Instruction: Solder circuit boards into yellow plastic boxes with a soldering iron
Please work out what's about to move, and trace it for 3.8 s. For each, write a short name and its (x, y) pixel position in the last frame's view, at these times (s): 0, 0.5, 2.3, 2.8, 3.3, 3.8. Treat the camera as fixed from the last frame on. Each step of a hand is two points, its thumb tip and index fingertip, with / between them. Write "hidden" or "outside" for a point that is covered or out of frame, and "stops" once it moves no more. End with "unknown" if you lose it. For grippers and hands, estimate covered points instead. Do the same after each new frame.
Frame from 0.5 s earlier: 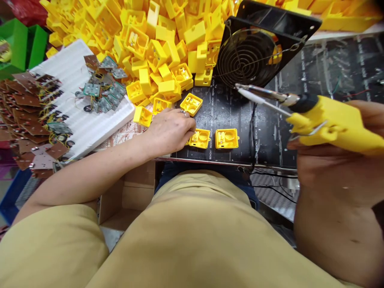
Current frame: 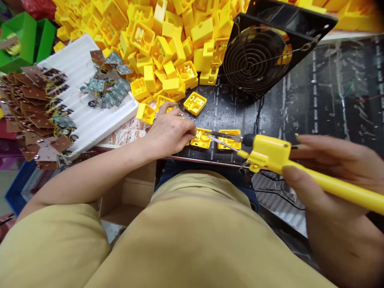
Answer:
yellow soldering iron: (269, 154) (242, 162) hidden (237, 118) (270, 126) (280, 153)
yellow plastic box: (201, 138) (202, 137) (193, 140) stops
yellow plastic box: (229, 140) (229, 140) hidden (213, 140) (208, 137) (207, 137)
left hand: (190, 134)/(189, 138) (188, 135)/(186, 142) (151, 113)/(149, 116) (152, 111)/(153, 114) (192, 131)/(194, 133) (196, 130)/(193, 132)
right hand: (273, 165)/(297, 138) (250, 179)/(253, 176) unknown

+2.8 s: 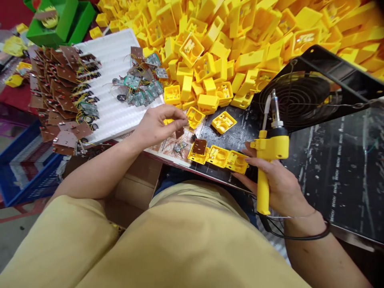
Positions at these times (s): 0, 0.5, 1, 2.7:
yellow soldering iron: (271, 148) (317, 171) (316, 197) (289, 203)
left hand: (188, 121)/(184, 123) (218, 147)/(218, 149) (223, 148)/(217, 149) (223, 153)/(217, 155)
right hand: (235, 173)/(243, 160) (271, 192)/(278, 182) (298, 218)/(315, 192) (292, 220)/(305, 216)

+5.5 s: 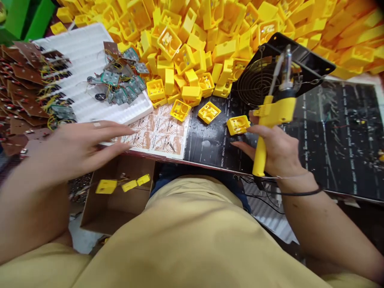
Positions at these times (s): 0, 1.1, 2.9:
yellow soldering iron: (276, 113) (245, 125) (269, 119)
yellow plastic box: (209, 113) (218, 141) (215, 145)
yellow plastic box: (180, 110) (189, 133) (196, 141)
yellow plastic box: (238, 125) (233, 148) (233, 149)
left hand: (129, 149)/(141, 134) (196, 139)/(191, 118) (138, 8)/(131, 14)
right hand: (234, 142)/(245, 130) (218, 151)/(219, 140) (236, 142)/(235, 132)

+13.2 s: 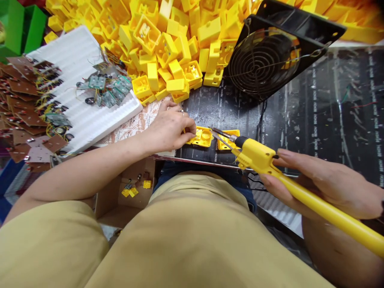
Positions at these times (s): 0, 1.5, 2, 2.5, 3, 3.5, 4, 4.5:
yellow soldering iron: (257, 157) hidden (270, 111) (254, 112) (253, 113) (255, 76) (226, 24) (240, 27)
yellow plastic box: hidden hidden (185, 134) (171, 135) stops
small wired circuit board: hidden hidden hidden hidden (87, 28) (171, 69) (189, 90) (190, 93)
small wired circuit board: hidden hidden hidden hidden (82, 49) (161, 90) (144, 81) hidden
left hand: (190, 133)/(190, 137) (193, 134)/(188, 138) (196, 142)/(211, 115) (152, 87)/(142, 67) (88, 14)/(77, 20) (177, 48)/(167, 65) (152, 24)/(159, 29) (182, 92)/(181, 93)

